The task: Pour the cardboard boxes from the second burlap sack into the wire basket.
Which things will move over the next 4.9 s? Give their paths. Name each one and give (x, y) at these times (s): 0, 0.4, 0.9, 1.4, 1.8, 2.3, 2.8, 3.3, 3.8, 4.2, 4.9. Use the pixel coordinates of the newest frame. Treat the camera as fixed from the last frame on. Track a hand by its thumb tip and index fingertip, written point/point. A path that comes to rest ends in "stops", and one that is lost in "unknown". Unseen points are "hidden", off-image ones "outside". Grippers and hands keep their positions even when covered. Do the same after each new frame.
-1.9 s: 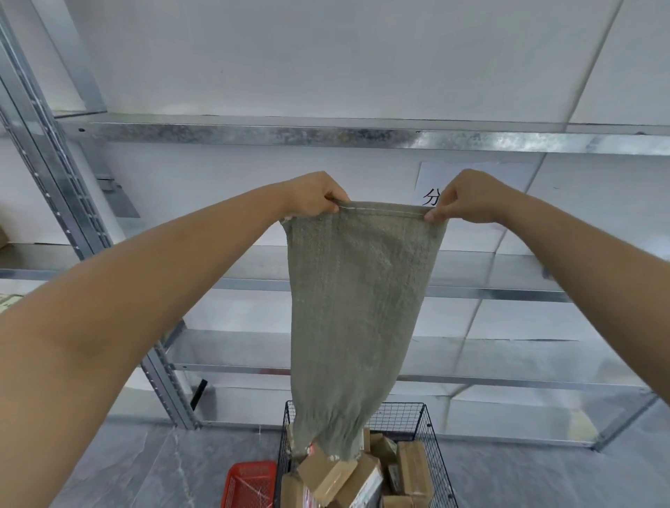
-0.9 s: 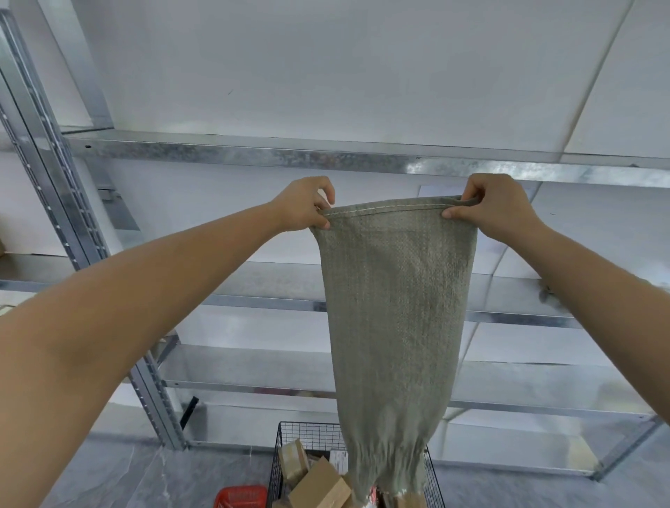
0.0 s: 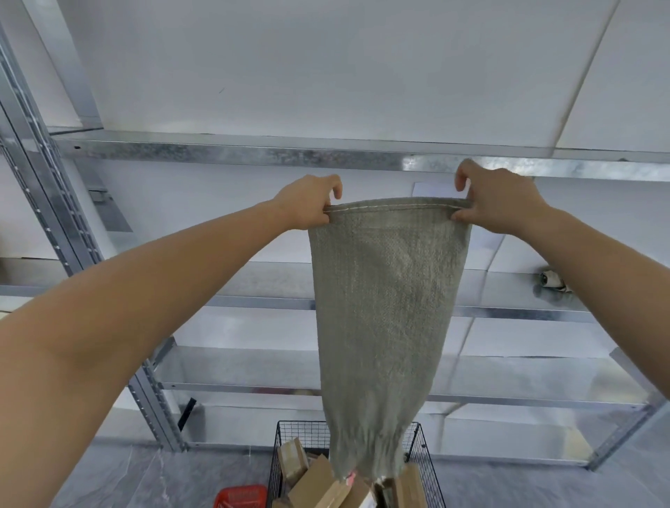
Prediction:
gray-green burlap sack with red tag: (382, 325) (361, 316) (364, 320) (338, 333) (330, 325) (349, 325) (337, 336) (349, 330) (343, 319) (324, 327) (323, 319)
left hand: (326, 216)/(332, 200) (314, 201)/(326, 187) (345, 203)/(330, 183) (289, 208)/(310, 199) (334, 212)/(320, 194) (316, 217)/(319, 213) (343, 222)/(336, 206) (335, 242)/(333, 222) (339, 237)/(330, 219) (344, 240)/(327, 208) (312, 228)/(320, 221)
right hand: (452, 211)/(464, 192) (446, 217)/(447, 211) (444, 214)/(443, 193) (392, 233)/(424, 207) (430, 235)/(426, 227) (403, 226)/(397, 218) (372, 243)/(394, 215) (389, 232)/(384, 227) (369, 253)/(371, 210) (371, 236)/(365, 218) (362, 260)/(358, 243)

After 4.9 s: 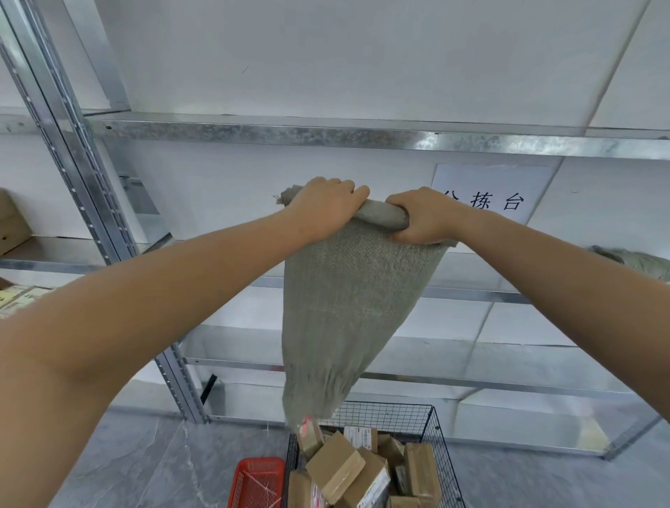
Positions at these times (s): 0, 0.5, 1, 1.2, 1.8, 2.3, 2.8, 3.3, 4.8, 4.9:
gray-green burlap sack with red tag: (348, 293) (371, 305) (340, 291) (351, 293) (340, 303) (352, 310) (328, 301) (341, 296) (338, 268) (337, 274)
left hand: (338, 204)/(345, 197) (361, 237)/(344, 226) (343, 221)/(340, 208) (354, 238)/(346, 217) (346, 225)/(355, 215) (357, 249)/(349, 220) (333, 226)/(333, 220) (335, 259)/(334, 231) (313, 218)/(329, 206) (311, 229)/(328, 210)
right hand: (387, 236)/(383, 220) (393, 223)/(390, 204) (376, 235)/(384, 227) (383, 223)/(385, 213) (370, 257)/(366, 225) (381, 231)/(382, 215) (382, 265)/(376, 242) (382, 235)/(375, 221) (371, 256)/(369, 244) (372, 256)/(372, 246)

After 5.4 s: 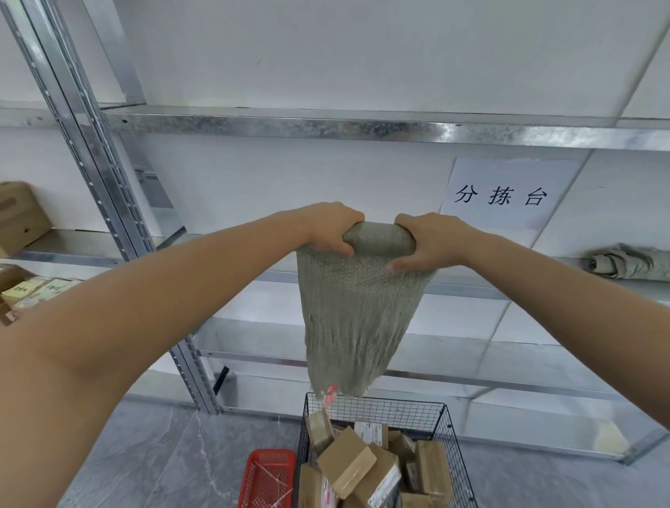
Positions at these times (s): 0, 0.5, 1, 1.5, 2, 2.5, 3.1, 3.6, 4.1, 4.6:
gray-green burlap sack with red tag: (361, 288) (370, 274) (369, 278) (384, 296) (377, 274) (384, 265) (374, 271) (391, 290) (388, 283) (393, 289)
left hand: (357, 250)/(355, 233) (363, 245)/(368, 214) (374, 241)/(369, 226) (372, 243)/(367, 232) (373, 264)/(369, 237) (367, 257)/(372, 213) (378, 256)/(377, 232) (383, 268)/(382, 236) (379, 282)/(374, 262) (369, 272)/(367, 247)
right hand: (385, 264)/(398, 237) (394, 258)/(400, 244) (393, 274)/(406, 254) (398, 275)/(398, 260) (402, 268)/(402, 238) (404, 271)/(405, 250) (394, 285)/(389, 240) (401, 291)/(395, 267) (411, 294)/(406, 253) (416, 293)/(414, 269)

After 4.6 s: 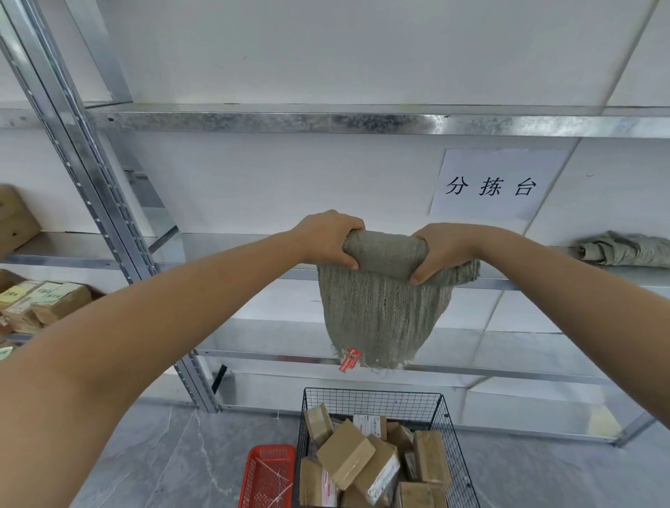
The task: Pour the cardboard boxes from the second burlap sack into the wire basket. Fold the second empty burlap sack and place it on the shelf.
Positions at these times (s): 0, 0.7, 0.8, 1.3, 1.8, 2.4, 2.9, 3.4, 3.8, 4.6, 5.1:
gray-green burlap sack with red tag: (384, 281) (376, 270) (380, 264) (384, 266) (385, 263) (401, 267) (383, 247) (389, 242) (391, 244) (548, 310) outside
left hand: (360, 264)/(358, 240) (358, 263)/(353, 241) (361, 257)/(359, 238) (366, 271)/(370, 242) (364, 265)/(367, 240) (365, 274)/(380, 226) (357, 272)/(364, 234) (344, 267)/(351, 224) (373, 270)/(375, 221) (510, 323)/(533, 275) (643, 341)/(649, 291)
right hand: (407, 283)/(405, 260) (394, 282)/(391, 242) (386, 271)/(386, 246) (399, 274)/(398, 252) (391, 275)/(393, 243) (414, 281)/(404, 265) (415, 258)/(400, 226) (414, 270)/(405, 244) (421, 261)/(411, 232) (605, 353)/(605, 314) outside

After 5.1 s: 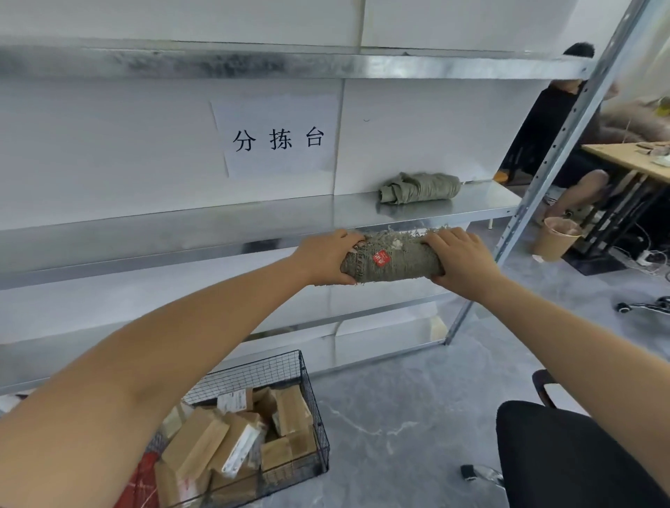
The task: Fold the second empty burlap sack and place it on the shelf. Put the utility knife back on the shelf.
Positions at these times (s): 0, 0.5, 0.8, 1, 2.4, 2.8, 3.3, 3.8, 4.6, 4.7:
gray-green burlap sack with red tag: (390, 258) (425, 212) (429, 202) (428, 196) (423, 197) (425, 197) stops
left hand: (361, 276)/(369, 228) (405, 221)/(408, 186) (416, 206)/(416, 177) (415, 200)/(413, 175) (416, 182)/(405, 180) (392, 191)/(382, 185) (348, 226)/(338, 219) (324, 331)/(311, 312) outside outside
right hand: (431, 276)/(423, 244) (448, 219)/(449, 194) (461, 204)/(455, 187) (454, 193)/(446, 177) (440, 193)/(436, 179) (417, 189)/(416, 174) (377, 224)/(383, 203) (369, 331)/(378, 299) outside outside

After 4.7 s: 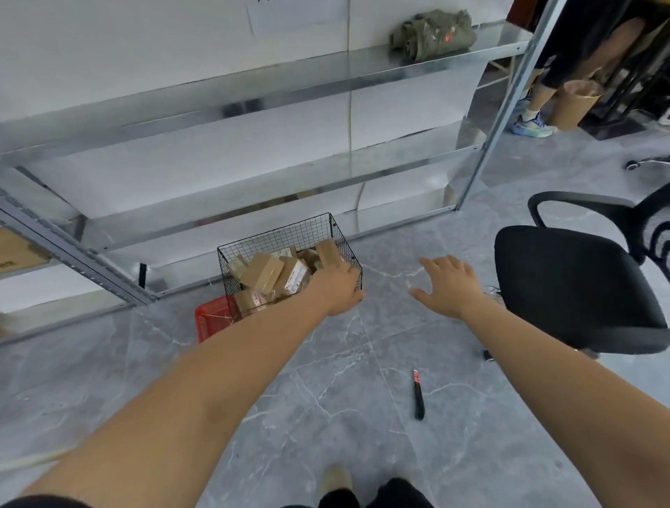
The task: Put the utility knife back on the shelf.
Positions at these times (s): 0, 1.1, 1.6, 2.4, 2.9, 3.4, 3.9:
black and red utility knife: (418, 395) (416, 398) (409, 372) (365, 212) (338, 127) (346, 58) (338, 36)
left hand: (362, 288)/(353, 268) (385, 386)/(383, 371) (384, 360)/(379, 346) (329, 220)/(317, 202) (294, 148)/(278, 138) (308, 88)/(293, 80) (311, 54)/(299, 47)
right hand: (411, 287)/(422, 255) (415, 398)/(417, 387) (409, 377)/(414, 367) (379, 229)/(376, 209) (358, 154)/(355, 133) (358, 85)/(354, 71) (349, 59)/(341, 45)

